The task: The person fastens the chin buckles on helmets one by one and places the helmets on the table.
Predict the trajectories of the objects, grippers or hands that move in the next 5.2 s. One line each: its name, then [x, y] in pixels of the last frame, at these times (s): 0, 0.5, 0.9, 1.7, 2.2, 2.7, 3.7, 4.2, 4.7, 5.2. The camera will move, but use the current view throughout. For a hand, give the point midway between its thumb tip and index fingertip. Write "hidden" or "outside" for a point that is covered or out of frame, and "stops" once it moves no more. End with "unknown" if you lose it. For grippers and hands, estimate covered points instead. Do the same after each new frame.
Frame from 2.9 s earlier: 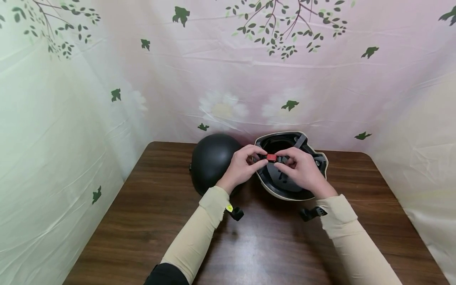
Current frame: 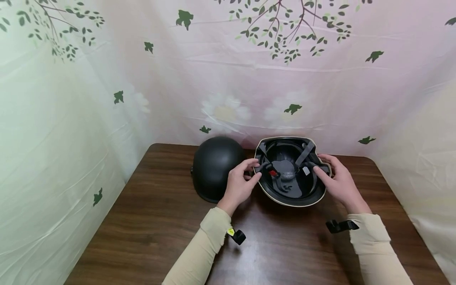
left hand: [263, 167] [262, 168] [263, 169] [265, 172] [266, 176] [268, 179] [272, 178] [291, 167] [310, 161] [312, 161]
right hand: [323, 162] [324, 163] [327, 162] [335, 159] [333, 156] [325, 157] [317, 160] [316, 160] stops

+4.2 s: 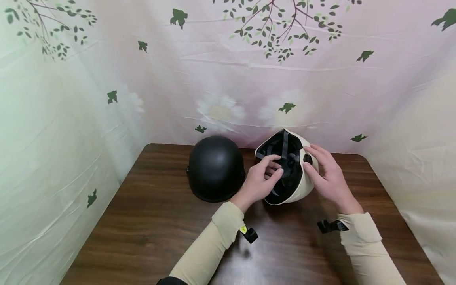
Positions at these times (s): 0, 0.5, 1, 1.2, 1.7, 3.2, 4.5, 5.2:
left hand: [286, 165] [304, 158] [306, 158] [305, 159] [306, 160] [270, 150] [262, 150] [266, 155]

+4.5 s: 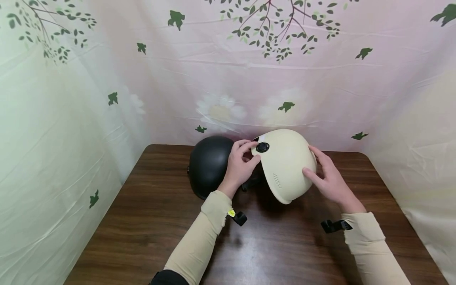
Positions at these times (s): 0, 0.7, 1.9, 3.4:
cream helmet: [286, 165] [285, 166] [287, 170] [284, 175]
left hand: [262, 150] [265, 154] [276, 164] [268, 163]
right hand: [312, 159] [312, 161] [310, 166] [301, 175]

